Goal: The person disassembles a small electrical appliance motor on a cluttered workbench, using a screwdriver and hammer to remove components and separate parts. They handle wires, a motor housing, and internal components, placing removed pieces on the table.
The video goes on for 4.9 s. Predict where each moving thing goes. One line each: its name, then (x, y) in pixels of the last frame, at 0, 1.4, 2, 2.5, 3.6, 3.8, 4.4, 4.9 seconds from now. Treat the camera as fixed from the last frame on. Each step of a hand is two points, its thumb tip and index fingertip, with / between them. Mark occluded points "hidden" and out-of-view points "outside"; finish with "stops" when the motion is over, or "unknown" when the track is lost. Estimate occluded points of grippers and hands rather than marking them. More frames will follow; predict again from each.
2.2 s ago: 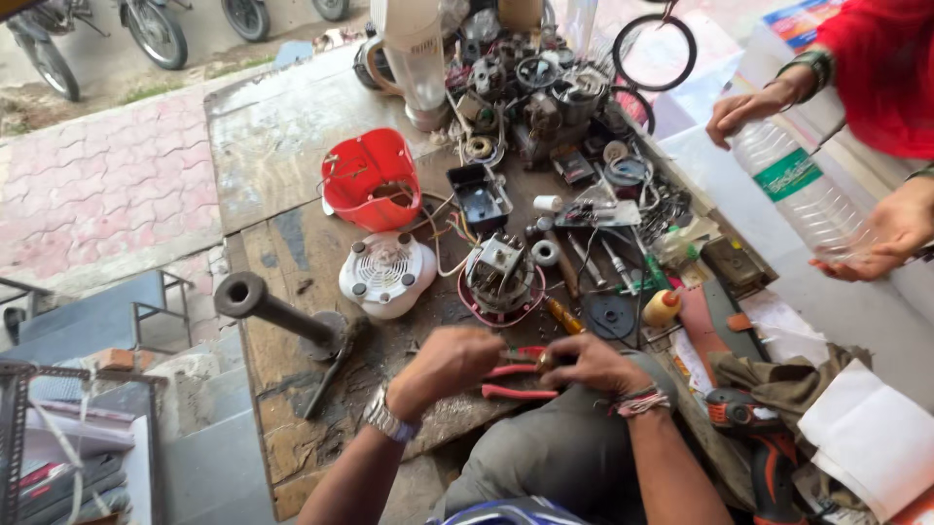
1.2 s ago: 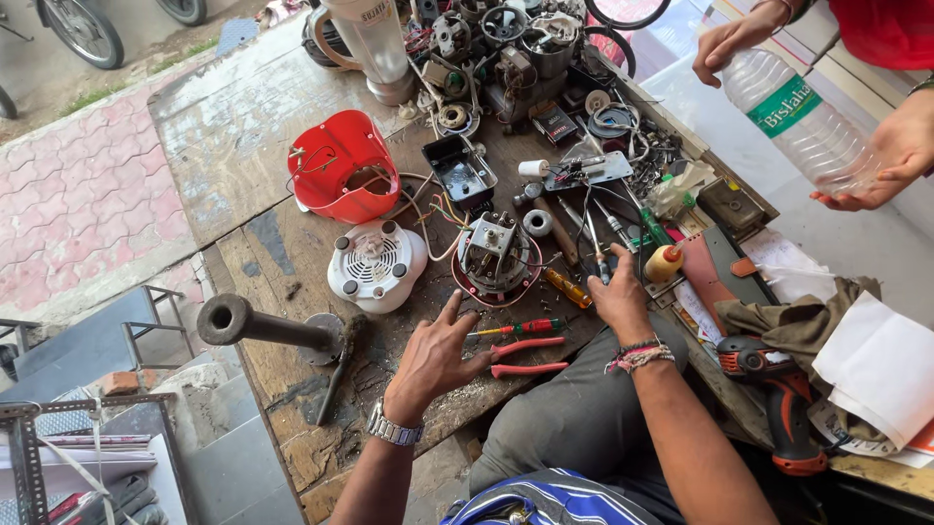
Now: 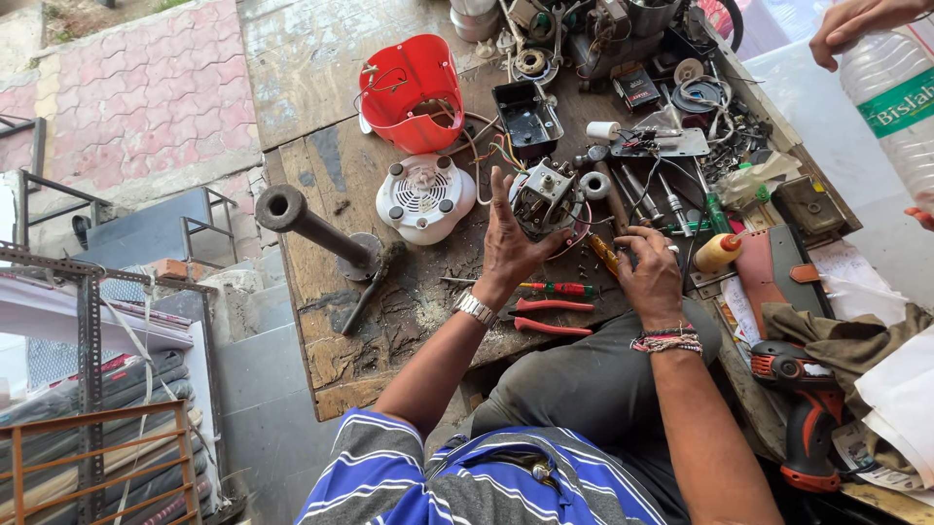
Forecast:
electric motor with red base ring: (544, 201) (551, 194) (552, 188) (552, 186) (560, 169) (565, 163) (571, 153) (571, 143)
left hand: (568, 236)/(491, 170) (535, 215)/(503, 185) (523, 190)/(526, 198) (531, 183)/(527, 198) (549, 172)/(550, 141) (550, 165)/(560, 133) (555, 148)/(561, 107) (549, 124)/(561, 96)
right hand: (622, 255)/(620, 241) (560, 242)/(597, 200) (559, 236)/(593, 198) (562, 234)/(596, 196) (578, 216)/(615, 175) (583, 211)/(617, 169) (588, 191)/(627, 149) (651, 154)/(668, 142)

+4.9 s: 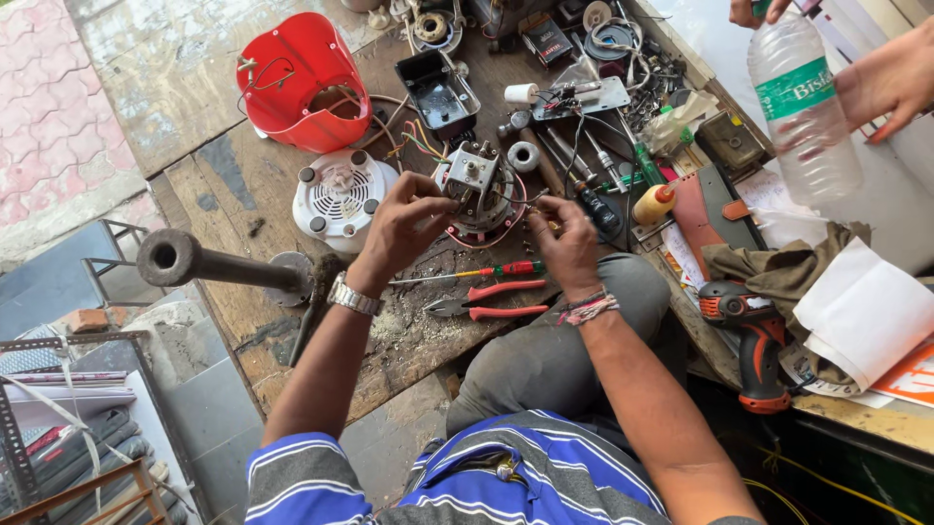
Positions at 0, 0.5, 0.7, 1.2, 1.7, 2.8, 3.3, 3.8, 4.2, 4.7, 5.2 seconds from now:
electric motor with red base ring: (477, 193) (477, 190) (478, 183) (485, 189) (490, 197) (499, 198) (506, 202) (511, 173) (495, 168) (491, 166) (498, 163)
green-handled screwdriver: hidden hidden hidden hidden hidden (632, 149) (578, 186) (553, 135) (513, 133) (506, 127) (535, 142)
left hand: (452, 222)/(455, 205) (452, 215)/(454, 201) (457, 206)/(456, 191) (470, 218)/(462, 200) (475, 227)/(467, 210) (481, 232)/(472, 211) (483, 233)/(480, 206) (489, 203)/(481, 143) (484, 194)/(473, 134) stops
right hand: (531, 215)/(542, 200) (603, 167)/(606, 172) (604, 163)/(607, 169) (610, 177)/(614, 182) (619, 180)/(623, 183) (636, 107)/(637, 89) (551, 172)/(597, 161) (535, 135)/(532, 117) (500, 134)/(499, 111) (489, 135)/(493, 117) (519, 149)/(524, 136)

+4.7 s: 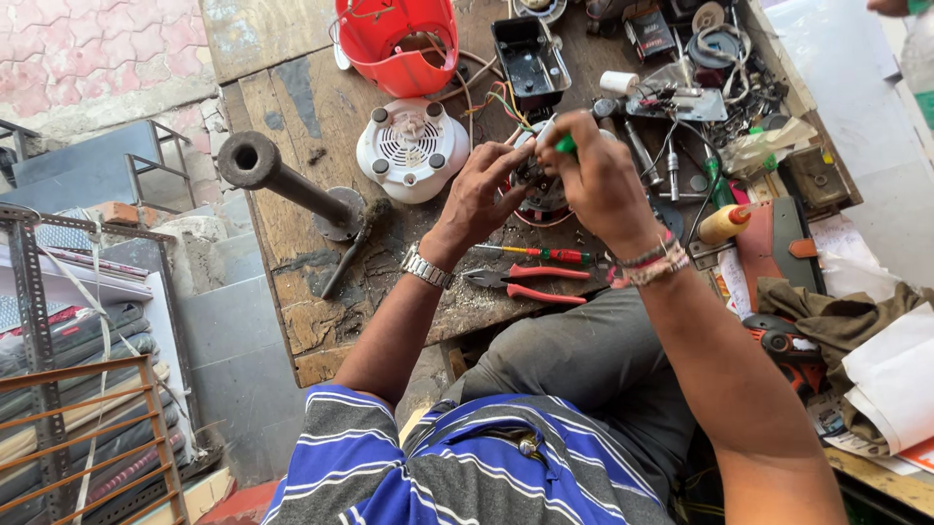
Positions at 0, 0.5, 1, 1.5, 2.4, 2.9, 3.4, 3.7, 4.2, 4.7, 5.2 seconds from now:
electric motor with red base ring: (540, 172) (546, 171) (537, 171) (535, 188) (535, 175) (533, 190) (541, 163) (537, 175) (533, 173) (529, 176) (529, 189)
green-handled screwdriver: (560, 147) (579, 164) (553, 154) (521, 163) (558, 161) (524, 161) (535, 199) (565, 172) (550, 167) (543, 160) (516, 159)
left hand: (526, 191)/(532, 141) (529, 194)/(534, 140) (523, 196)/(528, 141) (523, 202)/(522, 161) (522, 198)/(524, 145) (526, 202)/(520, 162) (519, 199)/(518, 141) (525, 201)/(522, 142) (524, 197)/(520, 141) (519, 197)/(518, 142) (520, 195)/(519, 153)
right hand: (546, 150)/(553, 138) (566, 165)/(572, 158) (541, 157)/(546, 140) (523, 163)/(512, 154) (553, 168)/(549, 153) (524, 165)/(523, 153) (527, 195)/(529, 184) (563, 170)/(565, 160) (550, 170)/(544, 158) (547, 169)/(533, 154) (530, 154)/(516, 146)

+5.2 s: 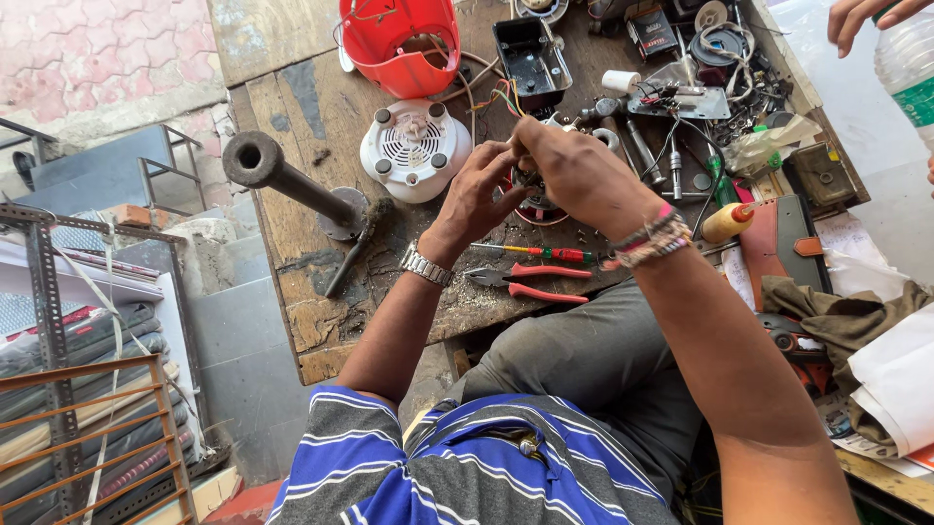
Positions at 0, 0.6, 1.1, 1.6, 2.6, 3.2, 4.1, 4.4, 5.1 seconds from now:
electric motor with red base ring: (539, 187) (537, 176) (540, 173) (534, 183) (553, 162) (553, 162) (553, 162) (554, 165) (545, 169)
green-handled screwdriver: (525, 155) (553, 142) (560, 144) (530, 152) (594, 242) (598, 233) (588, 238) (595, 240) (642, 168)
left hand: (529, 192)/(528, 149) (527, 194)/(524, 138) (530, 193)/(527, 137) (532, 195)/(525, 148) (552, 190)/(533, 180) (505, 206)/(501, 196) (498, 171)/(473, 135) (580, 153)/(551, 96) (604, 104)/(573, 116)
right hand: (539, 149)/(525, 141) (556, 149)/(546, 132) (561, 154)/(550, 136) (538, 154)/(531, 141) (588, 238)/(593, 234) (589, 230)/(596, 225) (583, 234)/(593, 222) (589, 233)/(602, 216) (659, 181)/(668, 181)

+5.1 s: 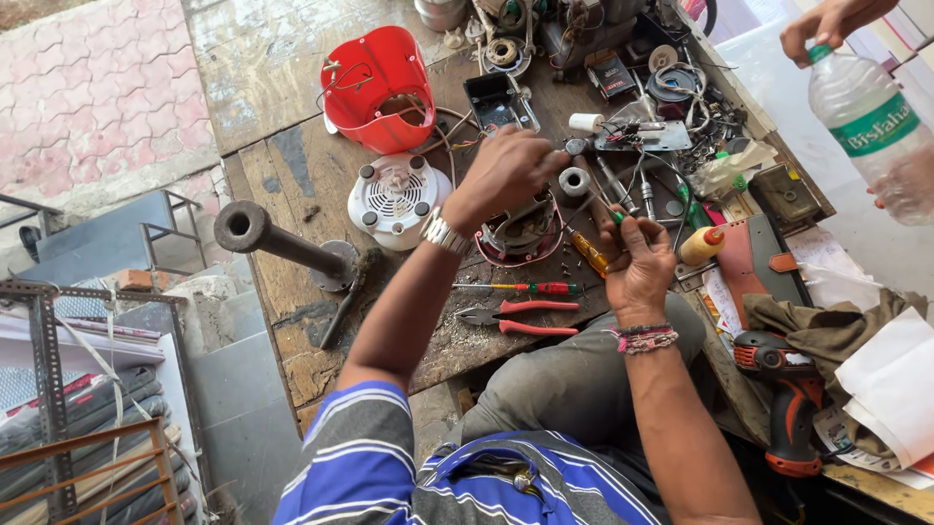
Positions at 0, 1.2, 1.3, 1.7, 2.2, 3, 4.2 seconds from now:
green-handled screwdriver: (613, 213) (636, 244) (645, 239) (591, 158) (555, 151) (567, 180) (566, 167)
left hand: (565, 158)/(538, 171) (581, 161)/(556, 184) (579, 156)/(552, 190) (536, 115)/(536, 144) (532, 113)/(530, 144) (538, 119)/(538, 158) (539, 123)/(540, 156)
right hand: (631, 225)/(640, 224) (629, 244)/(653, 234) (638, 237)/(660, 229) (583, 159)/(599, 137) (547, 159)/(552, 132) (557, 189)/(568, 169) (556, 175)/(566, 149)

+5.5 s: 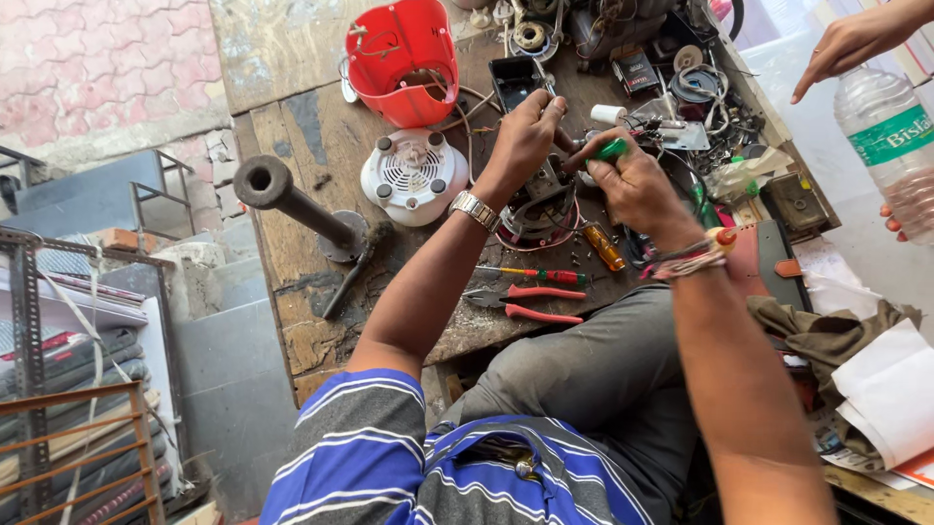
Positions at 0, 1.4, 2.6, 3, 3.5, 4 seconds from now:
green-handled screwdriver: (604, 153) (633, 143) (613, 164) (618, 157) (607, 145) (592, 141)
left hand: (561, 99)/(563, 113) (567, 82)/(564, 103) (572, 83)/(567, 110) (573, 84)/(565, 113) (574, 90)/(565, 115) (578, 91)/(567, 121)
right hand: (595, 164)/(589, 159) (615, 140)/(619, 139) (587, 175)/(584, 162) (592, 168)/(588, 145) (584, 164)/(586, 166) (577, 161)/(586, 167)

